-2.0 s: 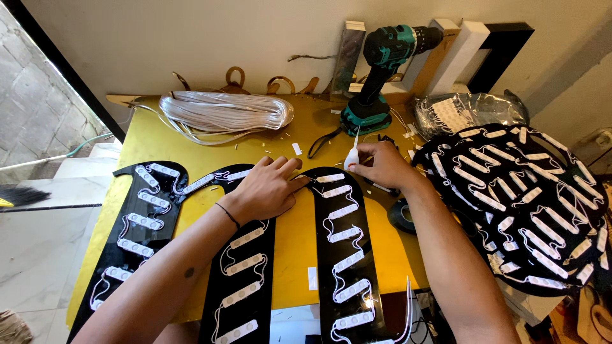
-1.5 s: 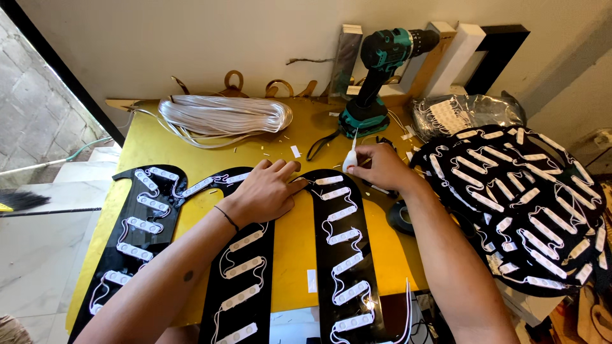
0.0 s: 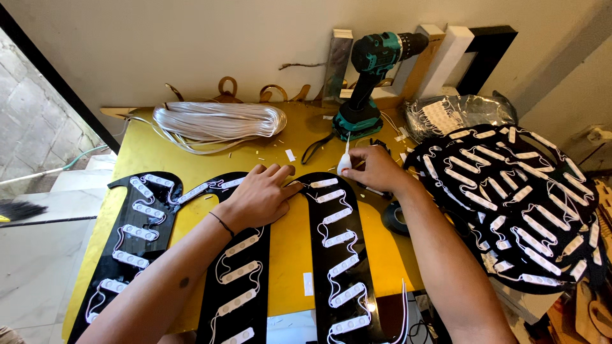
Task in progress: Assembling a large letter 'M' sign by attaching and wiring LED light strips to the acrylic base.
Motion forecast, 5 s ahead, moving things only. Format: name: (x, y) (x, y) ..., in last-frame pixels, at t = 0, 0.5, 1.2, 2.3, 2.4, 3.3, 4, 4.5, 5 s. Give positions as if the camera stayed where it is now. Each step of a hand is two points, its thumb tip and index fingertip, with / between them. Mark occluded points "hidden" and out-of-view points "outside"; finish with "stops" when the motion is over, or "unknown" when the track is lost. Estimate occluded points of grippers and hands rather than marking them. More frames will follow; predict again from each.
left hand: (283, 203)/(298, 189) (283, 203)/(297, 189) (283, 204)/(298, 189) (282, 203)/(298, 188) (283, 204)/(298, 189) (293, 204)/(301, 196) (307, 221)/(304, 203) (309, 224)/(305, 200) (308, 226)/(309, 197)

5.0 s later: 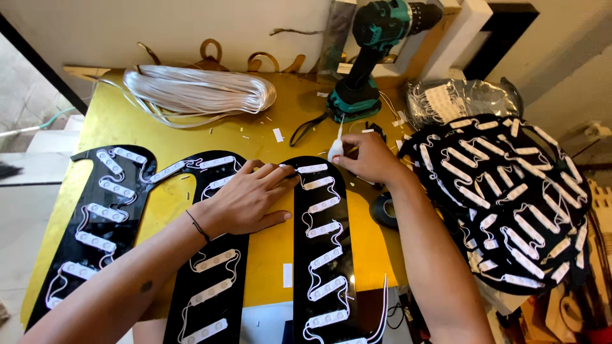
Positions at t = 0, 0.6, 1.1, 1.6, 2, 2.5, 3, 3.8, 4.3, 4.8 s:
small white glue bottle: (336, 149) (336, 149) (336, 148) (335, 149) (336, 149) (336, 149) (336, 149) (336, 149) (335, 150) (345, 159)
left hand: (292, 215)/(294, 183) (293, 217)/(297, 186) (293, 220)/(296, 186) (294, 222)/(296, 184) (293, 220)/(298, 183) (293, 222)/(294, 186) (293, 225)/(294, 187) stops
right hand: (337, 162)/(335, 152) (336, 162)/(335, 154) (336, 163)/(335, 154) (335, 162)/(335, 152) (335, 162)/(335, 153) (336, 163)/(334, 154) (336, 162)/(334, 153) (336, 161)/(336, 151) (336, 164)/(336, 154) (349, 171)/(340, 162)

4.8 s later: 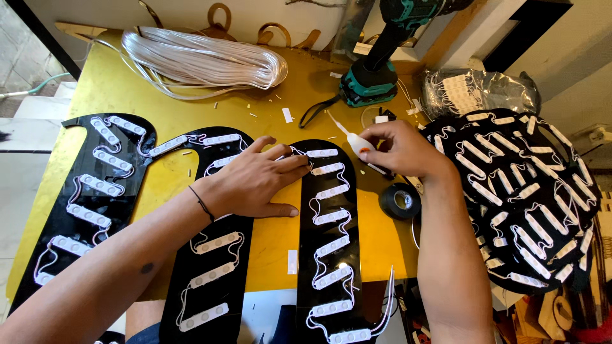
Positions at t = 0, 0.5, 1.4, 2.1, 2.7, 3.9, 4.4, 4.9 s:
small white glue bottle: (359, 144) (370, 156) (365, 157) (360, 157) (361, 156) (374, 138) (358, 122) (356, 122)
right hand: (363, 157)/(353, 147) (376, 163)/(365, 159) (368, 166)/(361, 162) (359, 162)/(362, 164) (362, 160)/(360, 161) (375, 147)/(370, 146) (358, 133)/(356, 121) (354, 135)/(355, 123)

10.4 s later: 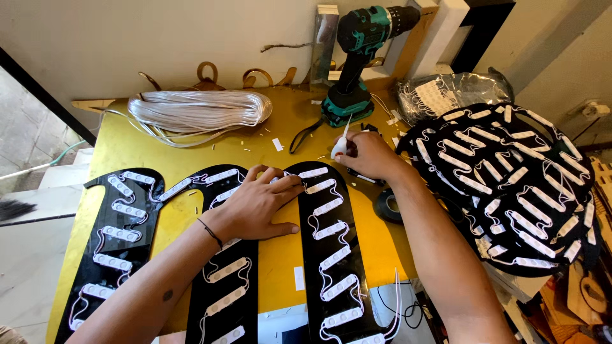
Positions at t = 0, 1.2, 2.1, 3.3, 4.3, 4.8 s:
small white glue bottle: (339, 147) (340, 147) (329, 159) (336, 153) stops
left hand: (299, 228)/(301, 190) (299, 227)/(301, 190) (300, 229)/(300, 190) outside outside (213, 332)/(221, 340)
right hand: (339, 160)/(336, 146) (340, 161)/(338, 146) (328, 170)/(326, 161) (334, 164)/(335, 138) (389, 317)/(387, 308) (382, 310)/(381, 309)

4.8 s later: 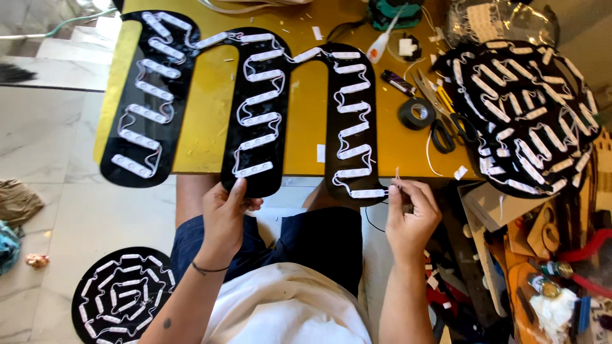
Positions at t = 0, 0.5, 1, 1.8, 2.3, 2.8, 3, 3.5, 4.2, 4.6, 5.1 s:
black-handled scissors: (438, 117) (438, 117) (445, 113) (503, 131) (444, 216) (421, 221) (419, 220) (424, 222) (412, 221) (396, 223) (392, 221)
left hand: (241, 179)/(247, 187) (235, 170)/(241, 182) (279, 239)/(287, 241) (313, 232)/(319, 229) (384, 186)/(376, 170) (386, 181)/(388, 165) (386, 183)/(398, 153) (389, 173)/(387, 156) (400, 170)/(403, 165) (378, 164)/(380, 157) (354, 168)/(359, 151)
right hand: (393, 183)/(391, 183) (390, 169)/(388, 166) (454, 135)/(467, 116) (499, 165)/(507, 138) (430, 243)/(427, 208) (398, 247)/(407, 208) (398, 246)/(405, 208) (402, 242)/(411, 208) (390, 246)/(400, 210) (378, 246)/(390, 212) (373, 245)/(387, 213)

